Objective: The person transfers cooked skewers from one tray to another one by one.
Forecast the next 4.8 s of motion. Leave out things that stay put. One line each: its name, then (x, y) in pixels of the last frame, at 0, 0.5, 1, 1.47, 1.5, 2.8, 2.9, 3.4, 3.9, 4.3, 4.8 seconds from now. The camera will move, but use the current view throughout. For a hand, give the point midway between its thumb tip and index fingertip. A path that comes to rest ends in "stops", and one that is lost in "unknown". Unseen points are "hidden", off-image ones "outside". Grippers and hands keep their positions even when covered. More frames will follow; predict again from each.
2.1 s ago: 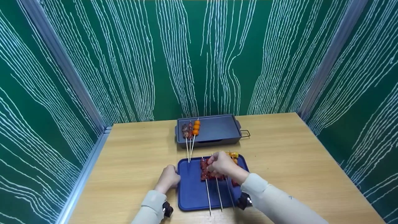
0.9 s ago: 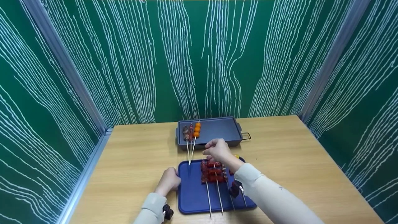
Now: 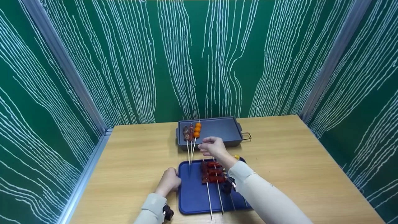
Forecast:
right hand: (208, 143) (206, 145) (203, 148) (201, 149) (201, 149) (203, 149) (203, 149) (205, 147) (202, 146) (202, 147) (206, 150)

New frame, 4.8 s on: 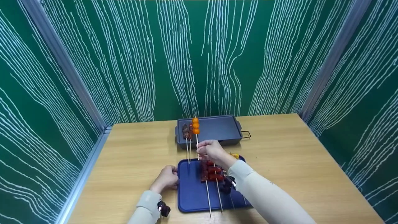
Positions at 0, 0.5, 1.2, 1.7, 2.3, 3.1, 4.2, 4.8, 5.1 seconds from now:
orange ball skewer: (196, 131) (196, 136) (201, 144) (203, 150) (203, 160) (201, 170) (198, 176) stops
right hand: (205, 148) (208, 155) (212, 165) (214, 171) (214, 181) (211, 192) (209, 198) stops

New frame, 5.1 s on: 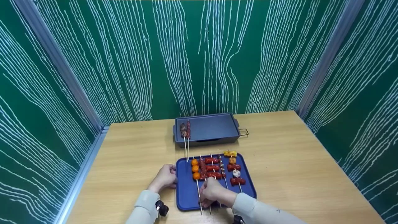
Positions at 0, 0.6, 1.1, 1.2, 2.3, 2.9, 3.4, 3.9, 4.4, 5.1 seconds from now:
left hand: (185, 175) (185, 175) (185, 174) (185, 174) (185, 174) (184, 172) (182, 161) (185, 151) (189, 148) (192, 148)
right hand: (208, 197) (208, 194) (213, 179) (214, 175) (235, 159) (249, 159) (254, 164) (256, 170) stops

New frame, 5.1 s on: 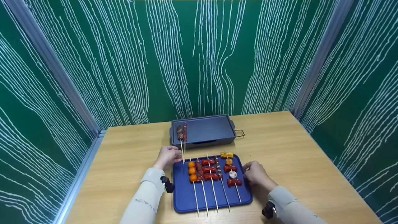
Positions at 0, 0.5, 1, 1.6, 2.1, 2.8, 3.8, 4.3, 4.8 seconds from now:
brown meat chunk skewer: (180, 136) (180, 136) (181, 136) (180, 135) (178, 131) (176, 131) (177, 139) (178, 146) (178, 154)
left hand: (188, 150) (190, 149) (191, 149) (190, 149) (188, 146) (187, 147) (187, 157) (188, 164) (188, 173)

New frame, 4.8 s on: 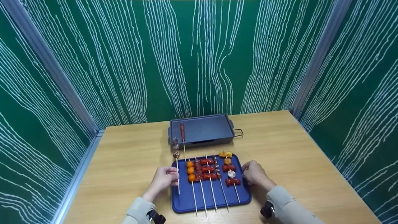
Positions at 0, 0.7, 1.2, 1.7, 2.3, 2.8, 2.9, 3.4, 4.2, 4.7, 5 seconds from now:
brown meat chunk skewer: (177, 154) (178, 165) (180, 170) (183, 174) stops
left hand: (187, 173) (187, 185) (189, 189) (190, 192) (191, 192) (191, 193) (191, 193) (189, 181) (189, 151) (189, 144) (191, 144)

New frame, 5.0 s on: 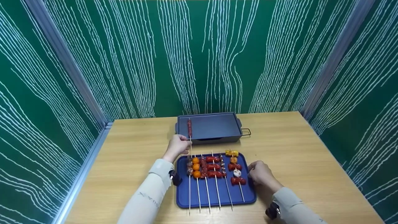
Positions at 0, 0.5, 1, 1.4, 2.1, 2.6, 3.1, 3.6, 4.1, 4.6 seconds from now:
left hand: (198, 141) (199, 142) (197, 144) (198, 144) (199, 145) (198, 144) (196, 145) (194, 145) (193, 147) (193, 152)

